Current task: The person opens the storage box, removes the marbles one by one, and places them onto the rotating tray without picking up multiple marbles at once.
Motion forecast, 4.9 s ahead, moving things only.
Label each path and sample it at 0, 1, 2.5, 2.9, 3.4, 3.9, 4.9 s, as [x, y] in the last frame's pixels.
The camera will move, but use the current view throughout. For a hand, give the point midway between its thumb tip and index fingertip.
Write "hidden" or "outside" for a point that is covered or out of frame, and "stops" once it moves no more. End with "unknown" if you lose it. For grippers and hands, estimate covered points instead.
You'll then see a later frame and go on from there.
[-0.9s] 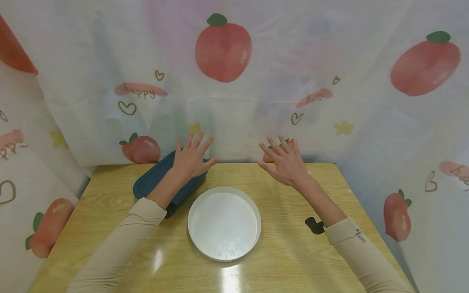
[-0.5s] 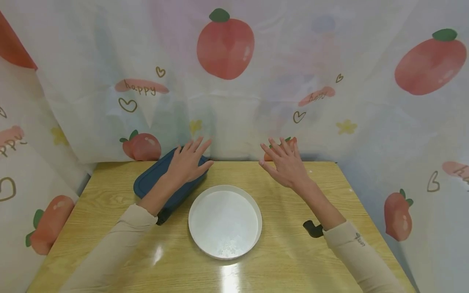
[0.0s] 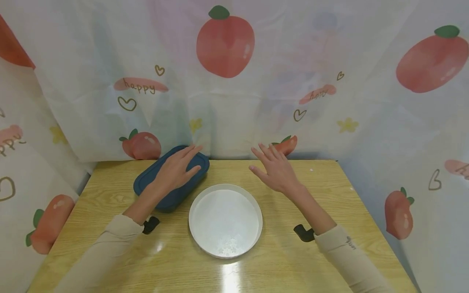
dark blue box lid: [160, 173] [160, 173] [174, 175] [173, 174] [173, 174] [166, 177] [158, 187]
dark blue storage box: [176, 199] [176, 199] [173, 205] [172, 205] [171, 205] [165, 212] [160, 226]
left hand: [209, 158] [187, 159] [170, 162] [169, 165] [166, 167] [159, 171] [140, 183]
right hand: [260, 158] [238, 165] [203, 174] [202, 178] [200, 181] [196, 181] [192, 186]

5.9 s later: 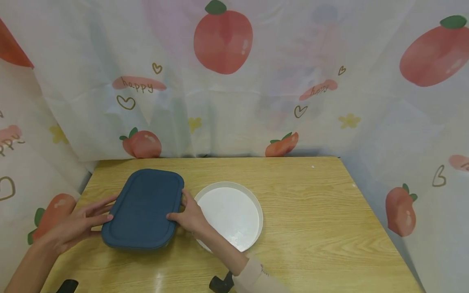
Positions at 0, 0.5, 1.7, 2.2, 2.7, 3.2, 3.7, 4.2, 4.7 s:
dark blue box lid: [144, 207] [140, 216] [142, 225] stops
dark blue storage box: [145, 248] [142, 260] hidden hidden hidden hidden hidden hidden hidden
left hand: [125, 202] [122, 211] [121, 225] unknown
right hand: [184, 201] [181, 209] [180, 216] [177, 217] [174, 228] [174, 240] stops

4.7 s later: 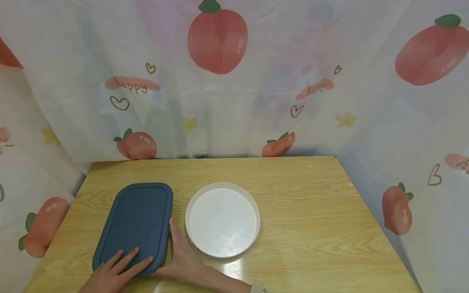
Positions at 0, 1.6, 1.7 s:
left hand: [160, 276] [151, 278] [147, 276]

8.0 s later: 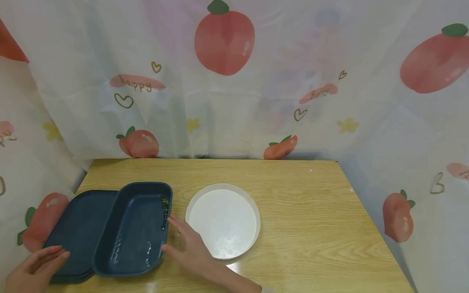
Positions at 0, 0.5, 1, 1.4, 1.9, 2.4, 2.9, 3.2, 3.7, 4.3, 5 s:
left hand: [77, 243] [112, 226] [134, 219] [148, 215] [164, 216] [169, 218] [172, 225] [173, 226] [174, 225] [175, 223] [174, 227]
right hand: [174, 230] [186, 227] [206, 222] [227, 224] [241, 233] [248, 240] stops

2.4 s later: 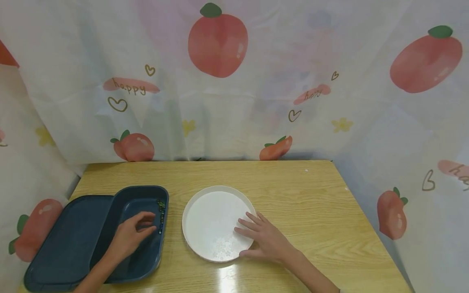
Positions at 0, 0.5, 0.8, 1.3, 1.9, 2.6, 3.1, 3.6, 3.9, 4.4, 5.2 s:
small glass marble: hidden hidden hidden hidden hidden hidden hidden hidden [160, 217] [173, 206] [212, 199]
left hand: [166, 221] [168, 228] [169, 230] [171, 228] [171, 227] [171, 231] [171, 233] [171, 230] [169, 219] [183, 206] [222, 200]

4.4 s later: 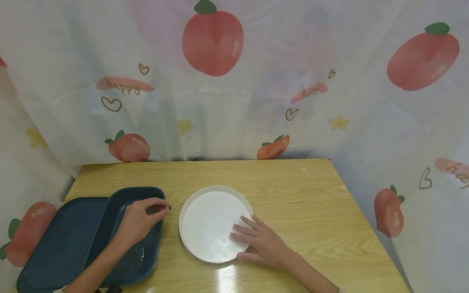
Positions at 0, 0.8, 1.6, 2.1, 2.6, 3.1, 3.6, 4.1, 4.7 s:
small glass marble: [169, 208] [209, 200] [222, 213] [221, 217] [220, 219] stops
left hand: [179, 207] [219, 201] [232, 213] [231, 217] [229, 220] [228, 220] [228, 215] [203, 194] [169, 193]

